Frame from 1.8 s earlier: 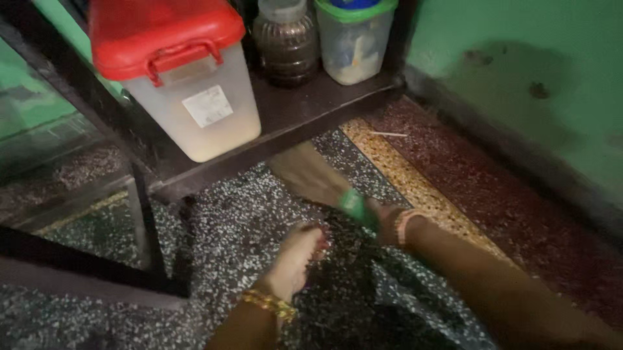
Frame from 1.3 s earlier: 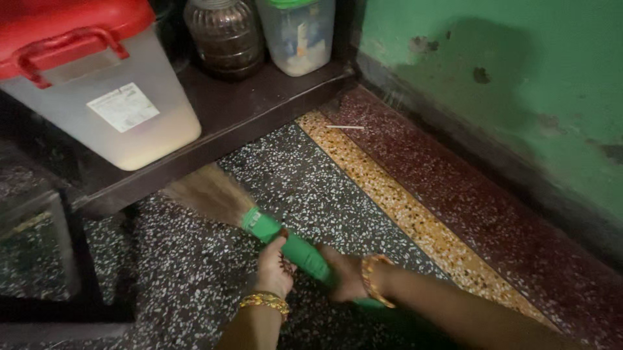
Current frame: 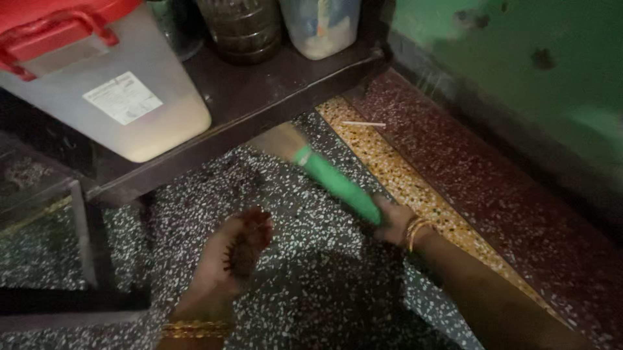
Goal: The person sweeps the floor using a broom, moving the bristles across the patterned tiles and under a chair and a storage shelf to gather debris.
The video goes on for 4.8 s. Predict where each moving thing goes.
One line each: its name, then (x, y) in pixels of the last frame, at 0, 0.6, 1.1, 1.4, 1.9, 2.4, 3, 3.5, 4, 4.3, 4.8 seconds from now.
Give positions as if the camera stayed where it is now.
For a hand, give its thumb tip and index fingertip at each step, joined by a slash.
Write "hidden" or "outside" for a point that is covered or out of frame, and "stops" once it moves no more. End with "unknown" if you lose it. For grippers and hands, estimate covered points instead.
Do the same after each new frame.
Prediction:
grass broom with green handle: (316, 167) (256, 193) (337, 145) (264, 178) (338, 165) (316, 199) (423, 167) (605, 116) (425, 181) (434, 118) (339, 190)
left hand: (240, 217)/(257, 211) (201, 232)/(222, 225) (191, 230)/(215, 222) (209, 230)/(230, 218) (237, 208)/(250, 202) (290, 182)/(300, 188) (358, 179)/(366, 183) (325, 152)/(336, 155) (327, 143)/(338, 145) (282, 142)/(292, 143) (271, 157)/(281, 161)
right hand: (374, 232)/(368, 193) (336, 221)/(313, 190) (359, 198)/(366, 176) (327, 219)/(315, 192) (395, 212)/(381, 184) (429, 243)/(379, 197) (481, 197)/(443, 163) outside (495, 197)/(466, 179) (498, 142)/(463, 110) (395, 196)/(353, 185)

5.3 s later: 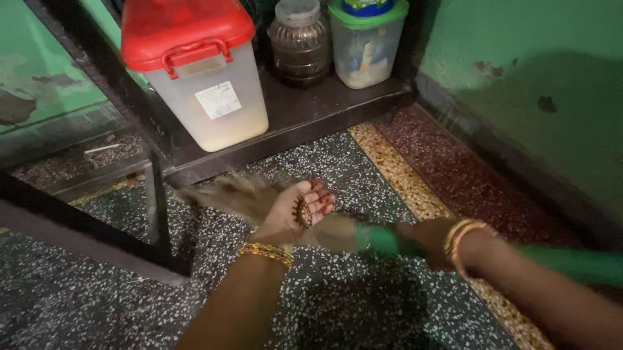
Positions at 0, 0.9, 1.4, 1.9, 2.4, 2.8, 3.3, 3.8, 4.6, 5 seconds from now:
grass broom with green handle: (376, 239) (353, 217) (338, 215) (345, 217) (315, 320) outside outside outside outside outside
left hand: (313, 182)/(322, 184) (270, 213)/(285, 209) (246, 244)/(256, 241) (218, 299)/(236, 282) outside outside outside outside unknown
right hand: (436, 260)/(397, 237) (401, 229)/(367, 206) (378, 221)/(357, 210) (361, 210)/(371, 210) (397, 316)/(366, 289) outside/(340, 328) outside outside outside outside

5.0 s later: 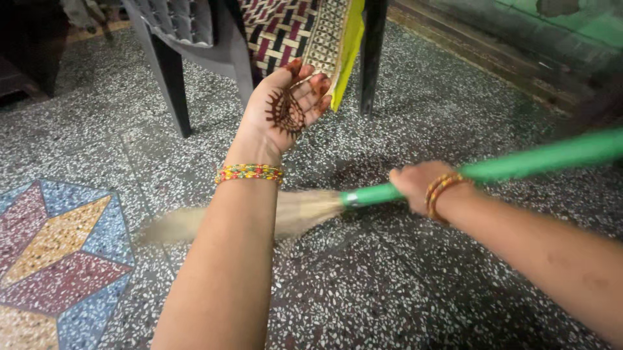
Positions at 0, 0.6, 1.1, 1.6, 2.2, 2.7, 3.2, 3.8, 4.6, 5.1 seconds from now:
grass broom with green handle: (364, 196) (296, 208) (324, 274) (365, 210) (471, 156) (600, 181) (518, 147) (496, 171) outside (503, 206)
left hand: (290, 67)/(304, 70) (282, 56)/(289, 71) (299, 72)/(309, 78) (306, 79)/(314, 80) (325, 83)/(332, 84) (333, 98)/(342, 100) (340, 101)/(348, 103) (341, 108)/(351, 110) (367, 126)/(373, 125) (379, 133)/(392, 136)
right hand: (411, 189)/(407, 185) (330, 205)/(326, 197) (361, 268)/(350, 246) (401, 225)/(405, 200) (532, 170)/(536, 162) outside (589, 156)/(585, 136) (571, 174)/(569, 168) outside (526, 245)/(535, 229)

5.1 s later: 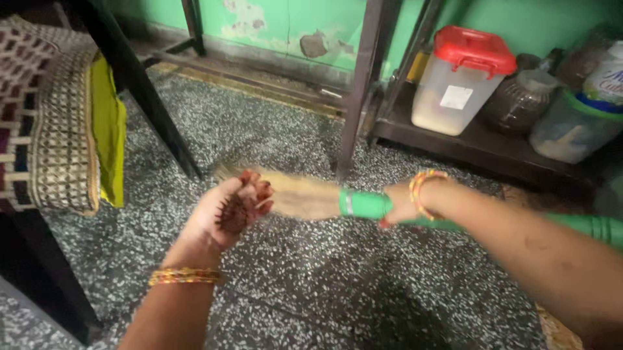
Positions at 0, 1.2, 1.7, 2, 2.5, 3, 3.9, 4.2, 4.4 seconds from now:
grass broom with green handle: (362, 204) (252, 177) (226, 311) (302, 348) (192, 265) (258, 247) (312, 201) (297, 194) (312, 191)
left hand: (239, 179)/(253, 177) (254, 278)/(231, 264) outside outside (172, 325)/outside (238, 284)/(209, 291) (298, 293)/(287, 285) (288, 267)/(266, 255) (286, 252)/(272, 247)
right hand: (386, 230)/(389, 214) (241, 196)/(256, 198) (204, 336)/(216, 333) (229, 308)/(235, 305) (278, 265)/(278, 267) (277, 260)/(275, 262) (299, 221)/(297, 226) (273, 230)/(272, 234) (297, 229)/(301, 228)

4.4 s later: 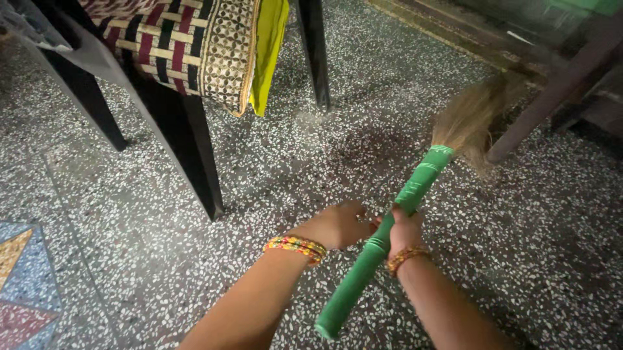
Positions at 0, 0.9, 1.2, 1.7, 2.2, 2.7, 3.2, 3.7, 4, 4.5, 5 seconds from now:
grass broom with green handle: (428, 170) (364, 139) (351, 125) (351, 115) (356, 115) (382, 121) (364, 116) (353, 135) (343, 133) (385, 109) (399, 145)
dark plastic chair with patterned seat cover: (161, 53) (188, 7) (191, 7) (143, 21) (126, 41) (144, 46) (106, 25) (74, 24) (35, 48) stops
left hand: (377, 227)/(363, 214) (241, 141)/(234, 126) (227, 140)/(225, 131) (168, 157)/(162, 147) (238, 172)/(236, 172) (304, 128)/(298, 116) (252, 144)/(244, 134) (82, 212)/(66, 206) (144, 203)/(131, 205) (324, 171)/(316, 159) (353, 176)/(367, 121)
right hand: (394, 205)/(398, 206) (362, 195)/(364, 195) (356, 179)/(351, 181) (349, 163)/(343, 165) (356, 169)/(350, 170) (383, 182)/(383, 179) (375, 180)/(370, 171) (380, 204)/(377, 198) (379, 209)/(372, 194) (503, 171)/(483, 134) (555, 174)/(537, 138)

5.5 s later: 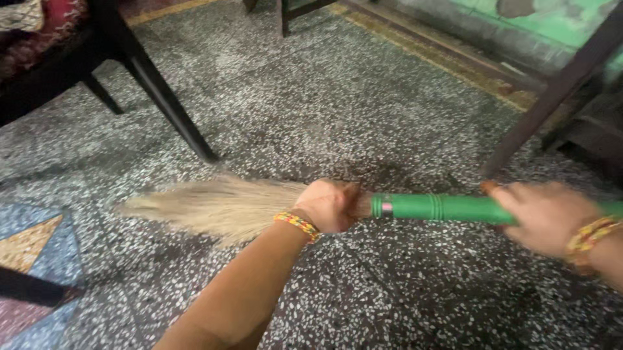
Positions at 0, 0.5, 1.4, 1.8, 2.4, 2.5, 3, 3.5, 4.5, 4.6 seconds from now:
grass broom with green handle: (394, 206) (303, 277) (239, 242) (168, 264) (247, 226) (260, 244) (330, 230) (400, 280) (313, 204) (320, 211)
left hand: (351, 217)/(351, 194) (282, 219)/(270, 198) (262, 168)/(269, 166) (231, 164)/(239, 160) (257, 165)/(264, 161) (271, 167)/(276, 166) (281, 167)/(289, 166) (287, 170)/(292, 168) (284, 173)/(289, 174) (290, 179)/(290, 186)
right hand: (512, 229)/(491, 189) (349, 280)/(337, 250) (260, 260)/(273, 242) (212, 274)/(224, 255) (270, 255)/(284, 234) (297, 273)/(311, 263) (365, 259)/(379, 242) (437, 301)/(451, 279) (337, 228)/(360, 220) (336, 232)/(360, 222)

